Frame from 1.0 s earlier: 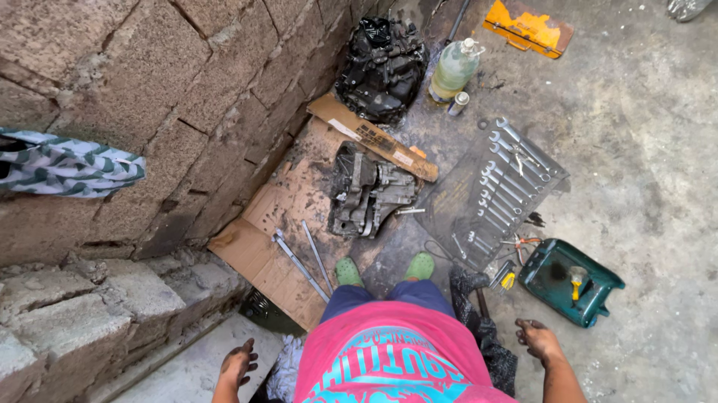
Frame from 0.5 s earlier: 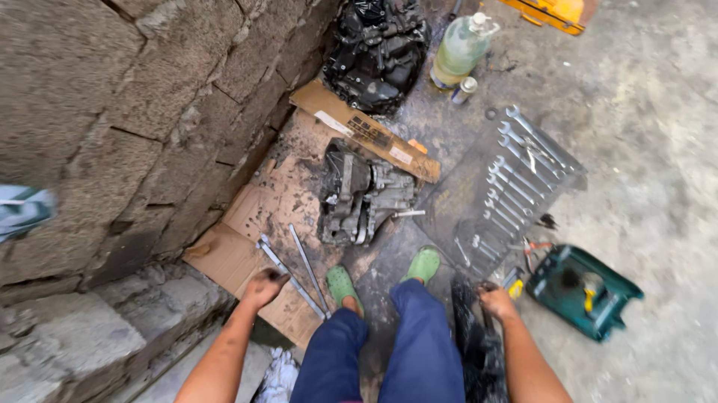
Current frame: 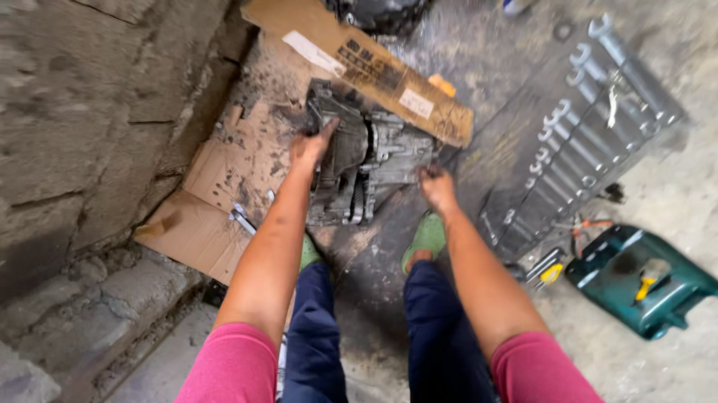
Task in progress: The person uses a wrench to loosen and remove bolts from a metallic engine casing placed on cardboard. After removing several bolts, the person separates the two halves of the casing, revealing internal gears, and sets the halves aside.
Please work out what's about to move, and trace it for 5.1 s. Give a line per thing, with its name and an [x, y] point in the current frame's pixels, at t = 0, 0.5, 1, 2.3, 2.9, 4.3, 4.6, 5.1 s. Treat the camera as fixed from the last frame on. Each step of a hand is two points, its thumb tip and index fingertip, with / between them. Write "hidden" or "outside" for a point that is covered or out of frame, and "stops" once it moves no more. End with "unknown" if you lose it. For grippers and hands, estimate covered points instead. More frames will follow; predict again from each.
gray metal bell-housing casing half: [337, 151] [337, 153] [332, 153] [328, 149] [329, 156] [288, 194] [280, 216] [290, 205]
left hand: [355, 98]/[319, 118] [353, 116]/[318, 121] [344, 114]/[315, 133] [230, 165]/[237, 179] [307, 126]/[309, 135] [254, 154]/[261, 157] [245, 196]/[231, 206] [236, 239]/[237, 244]
right hand: [406, 146]/[407, 150] [393, 129]/[401, 123] [395, 135]/[401, 137] [295, 186]/[323, 182] [305, 188]/[337, 188] [252, 217]/[284, 203] [256, 252]/[280, 226] [276, 248]/[285, 235]

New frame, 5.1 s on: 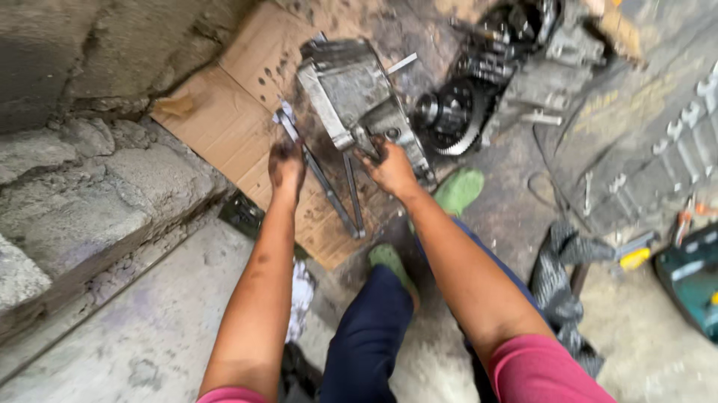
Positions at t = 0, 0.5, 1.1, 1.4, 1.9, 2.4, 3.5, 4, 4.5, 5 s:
gray metal bell-housing casing half: [365, 106] [370, 116] [372, 106] [372, 107] [369, 104] [359, 106] [362, 114] [368, 111] [378, 111] [345, 121]
flat steel pry bar: [322, 179] [322, 179] [288, 200] [291, 219] [325, 231] [325, 231] [325, 231] hidden hidden hidden
thin steel rod: [353, 193] [353, 193] [353, 193] [353, 193] [365, 201] [331, 206] [301, 225] stops
left hand: [304, 127]/[297, 138] [313, 154]/[294, 160] [296, 184]/[277, 186] [301, 199]/[281, 199] [367, 147]/[346, 140] [323, 187]/[305, 195] [272, 187]/[256, 194] [348, 66]/[287, 67] [354, 67]/[299, 58] [309, 95]/[262, 88]
right hand: [354, 152]/[366, 139] [359, 140]/[364, 136] [368, 131]/[370, 130] [369, 132]/[370, 130] [361, 131]/[361, 122] [349, 136]/[356, 133] [341, 137]/[347, 134] [373, 126]/[377, 127] [403, 33]/[403, 28] [387, 74]/[384, 53]

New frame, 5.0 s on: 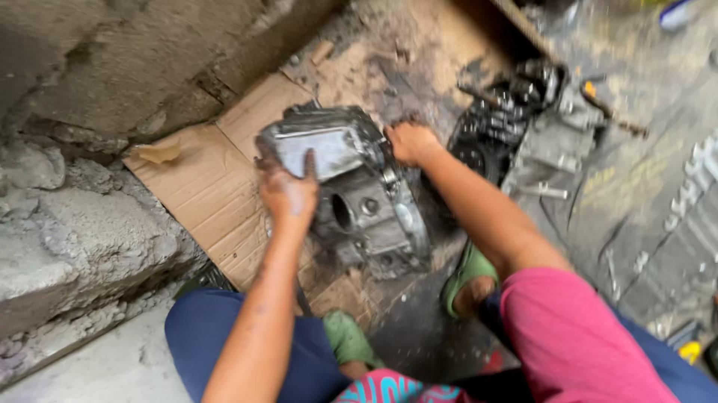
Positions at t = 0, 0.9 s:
left hand: [306, 152]/[254, 140] [306, 78]/[280, 69]
right hand: [389, 145]/[385, 127] [411, 161]/[419, 162]

